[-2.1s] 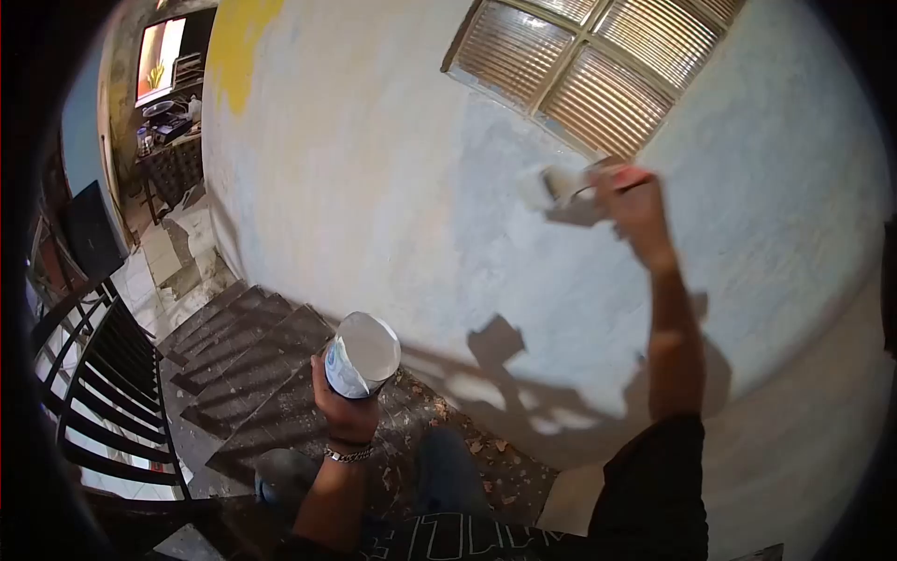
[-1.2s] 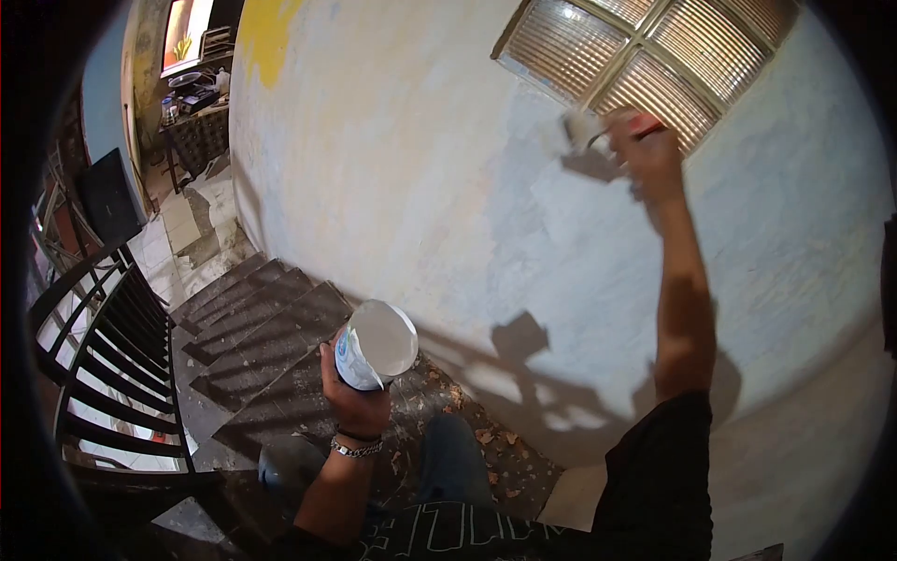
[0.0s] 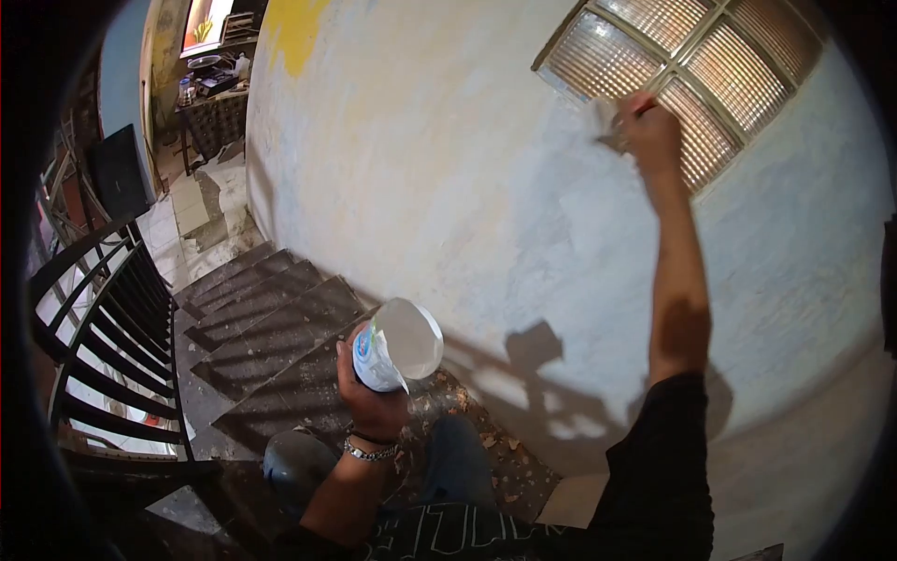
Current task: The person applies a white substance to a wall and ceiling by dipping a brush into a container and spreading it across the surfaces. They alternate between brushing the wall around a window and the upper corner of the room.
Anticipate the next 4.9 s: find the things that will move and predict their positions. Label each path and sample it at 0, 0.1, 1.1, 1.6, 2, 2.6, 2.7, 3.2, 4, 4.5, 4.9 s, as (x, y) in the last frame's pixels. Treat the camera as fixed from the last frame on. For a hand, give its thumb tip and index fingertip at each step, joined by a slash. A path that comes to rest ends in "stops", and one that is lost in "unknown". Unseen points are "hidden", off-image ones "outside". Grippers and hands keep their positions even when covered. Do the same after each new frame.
white plastic paint container: (397, 345) (383, 340) (342, 312) (310, 85) outside hidden hidden hidden outside outside outside
paintbrush with red-tipped handle: (617, 114) (651, 92) (510, 297) (648, 173) (606, 173) (545, 293) (594, 252) (599, 323) outside outside outside
left hand: (336, 348)/(369, 324) (325, 344)/(356, 319) (285, 282)/(329, 264) (221, 59)/(307, 60) unknown
right hand: (615, 99)/(627, 118) (652, 80)/(659, 102) (529, 310)/(519, 302) (661, 162)/(661, 188) (652, 180)/(653, 200) (560, 304)/(549, 304) (611, 257)/(594, 274) (606, 313)/(600, 323) outside outside outside

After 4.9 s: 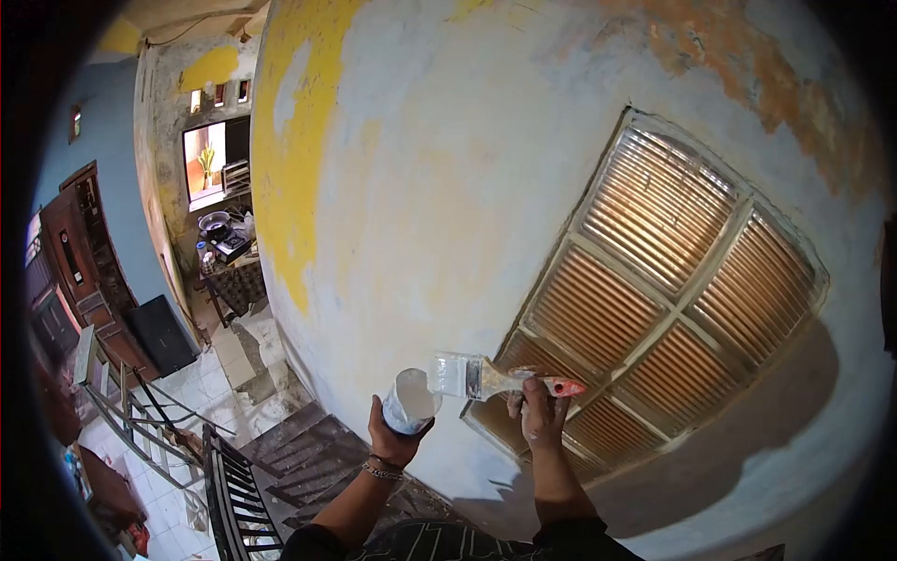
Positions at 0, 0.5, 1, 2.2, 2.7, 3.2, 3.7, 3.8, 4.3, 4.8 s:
white plastic paint container: (411, 401) (400, 423) (383, 429) (419, 404) (431, 395) (426, 396) (415, 391) (414, 391) (400, 395) (388, 393)
paintbrush with red-tipped handle: (499, 380) (479, 390) (451, 392) (477, 364) (544, 358) outside outside outside hidden outside
left hand: (376, 396)/(408, 385) (362, 407)/(390, 401) (349, 416)/(377, 412) (382, 390)/(415, 386) (392, 380)/(430, 379) (385, 378)/(425, 377) (374, 377)/(412, 376) (373, 379)/(411, 375) (360, 387)/(396, 380) (347, 385)/(383, 378)
right hand: (526, 381)/(526, 374) (510, 383)/(511, 384) (482, 381)/(479, 385) (484, 357)/(484, 361) (558, 351)/(551, 351) outside/(771, 20) unknown

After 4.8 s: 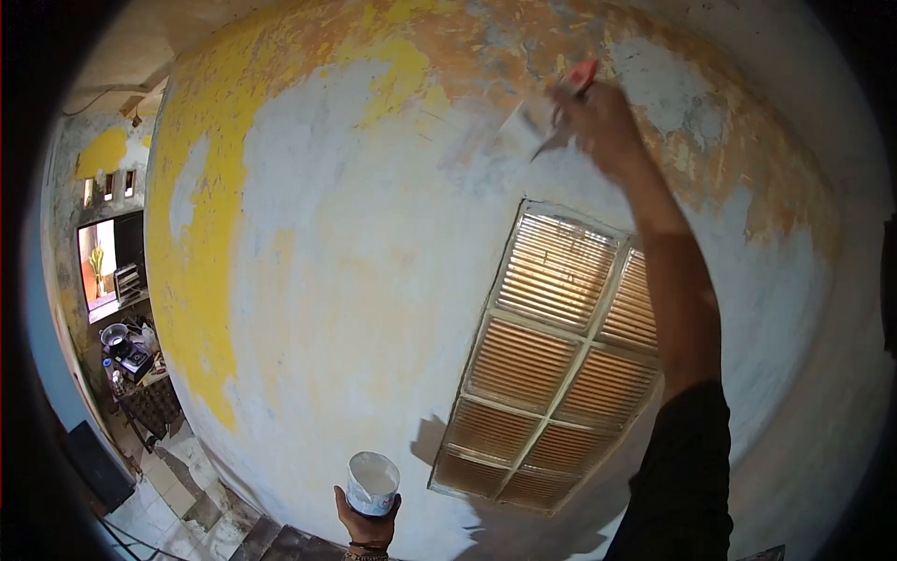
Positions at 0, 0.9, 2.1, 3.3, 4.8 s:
white plastic paint container: (371, 484) (354, 486) (353, 459) (399, 473) (390, 472)
paintbrush with red-tipped handle: (547, 108) (548, 5) (694, 34) (718, 161) (652, 166)
left hand: (334, 488)/(360, 472) (318, 491)/(343, 475) (322, 460)/(338, 449) (363, 466)/(391, 459) (359, 468)/(385, 460)
right hand: (549, 90)/(562, 113) (540, 9)/outside (696, 28)/(698, 40) (742, 159)/(735, 175) (648, 163)/(661, 167)

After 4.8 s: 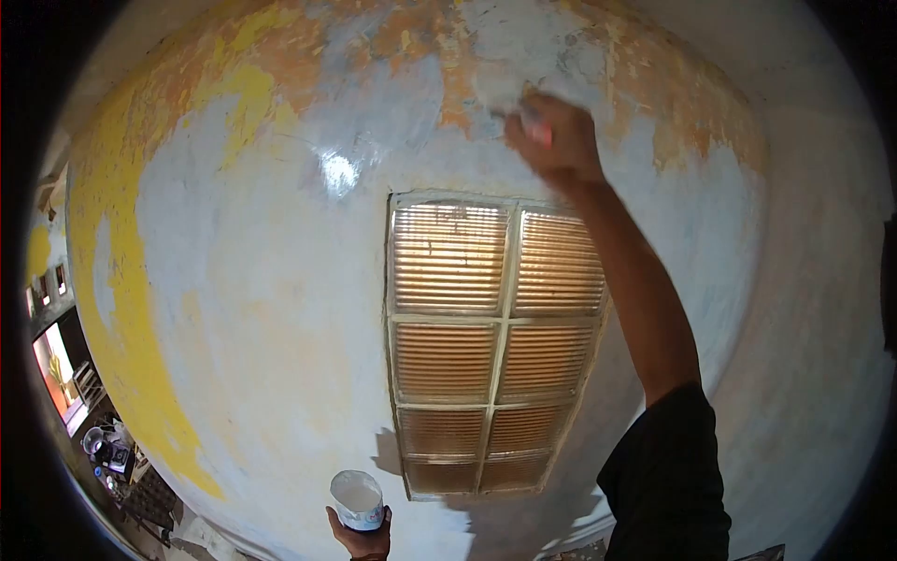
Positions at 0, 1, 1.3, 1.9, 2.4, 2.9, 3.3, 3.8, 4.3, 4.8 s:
white plastic paint container: (357, 501) (342, 506) (347, 515) (359, 516) (456, 504) (539, 490) (543, 483) (563, 480) (594, 496) (591, 497)
paintbrush with red-tipped handle: (516, 119) (557, 118) (390, 174) (593, 98) (698, 127) (730, 138) (745, 150) (737, 336) (685, 463) (666, 467)
left hand: (327, 506)/(349, 491) (308, 510)/(331, 495) (312, 520)/(335, 505) (328, 520)/(352, 506) (425, 512)/(445, 493) (516, 501)/(531, 482) (521, 492)/(536, 473) (578, 491)/(550, 472) (608, 508)/(587, 486) (567, 495)/(586, 482)
right hand: (510, 117)/(528, 117) (562, 120)/(564, 121) (372, 183)/(376, 161) (585, 93)/(585, 103) (698, 128)/(699, 144) (724, 148)/(721, 151) (746, 153)/(743, 153) (745, 346)/(742, 348) (706, 464)/(696, 461) (675, 467)/(672, 462)

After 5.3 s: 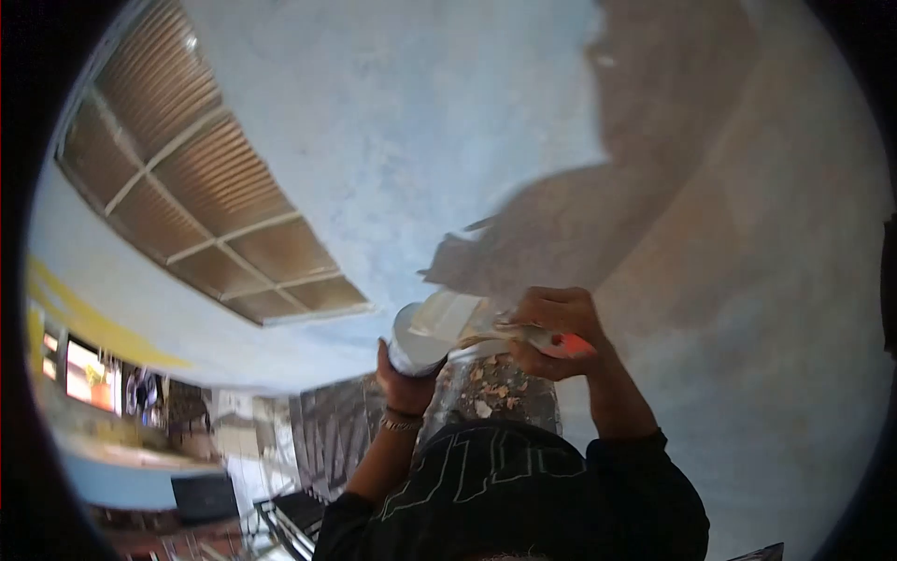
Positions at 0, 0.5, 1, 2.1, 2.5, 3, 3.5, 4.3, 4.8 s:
white plastic paint container: (419, 339) (433, 336) (430, 349) (393, 332) (384, 311) (388, 293) (370, 297) (313, 330) (293, 307)
paintbrush with red-tipped handle: (498, 330) (486, 332) (477, 344) (480, 340) (453, 362) (432, 348) (428, 310) hidden hidden
left hand: (378, 341)/(412, 319) (395, 332)/(426, 312) (383, 342)/(425, 324) (412, 356)/(387, 310) (343, 320)/(380, 291) (347, 304)/(381, 277) (335, 308)/(365, 281) (343, 352)/(313, 315) (264, 328)/(281, 294)
right hand: (515, 344)/(511, 324) (509, 345)/(502, 328) (485, 349)/(485, 333) (524, 361)/(501, 341) (497, 386)/(465, 383) (475, 368)/(445, 348) (446, 307)/(440, 292) unknown

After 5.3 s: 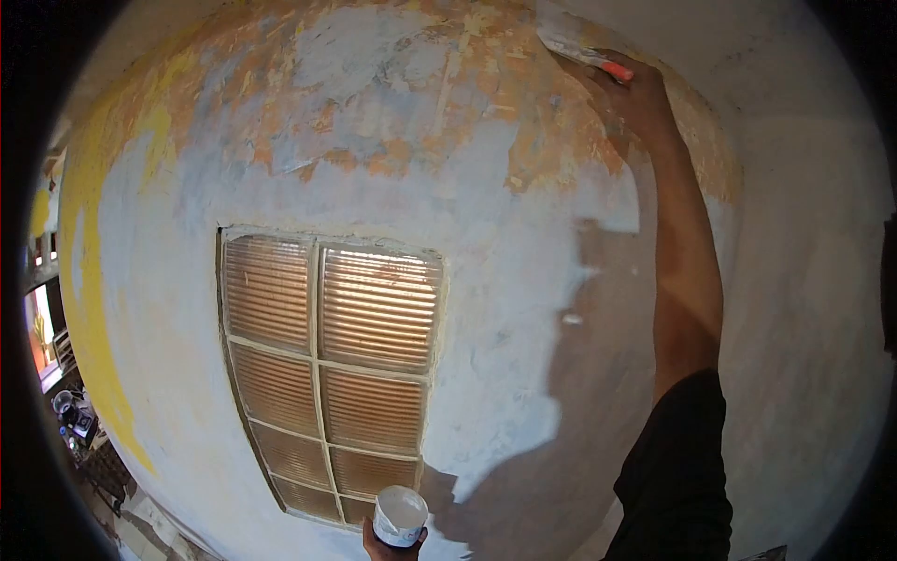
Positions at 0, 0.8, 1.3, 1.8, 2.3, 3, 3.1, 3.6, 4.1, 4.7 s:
white plastic paint container: (399, 516) (393, 533) (395, 543) (370, 533) (376, 533) (368, 544) (363, 543) (361, 553) (375, 559) outside
paintbrush with red-tipped handle: (586, 56) (572, 148) (598, 136) (583, 8) (564, 94) (582, 7) (573, 35) (612, 86) (569, 402) (544, 303)
left hand: (403, 528)/(386, 507) (375, 541)/(382, 523) (375, 551)/(383, 533) (334, 542)/(355, 522) (350, 540)/(362, 525) (332, 547)/(355, 532) (328, 548)/(350, 533) (325, 555)/(348, 541) (337, 558)/(365, 547) outside
right hand: (587, 68)/(597, 52) (585, 172)/(587, 145) (613, 127)/(614, 134) (585, 7)/(592, 1) (569, 113)/(570, 100) (575, 18)/(589, 10) (571, 42)/(583, 27) (609, 99)/(619, 78) (580, 411)/(585, 385) (552, 322)/(551, 293)

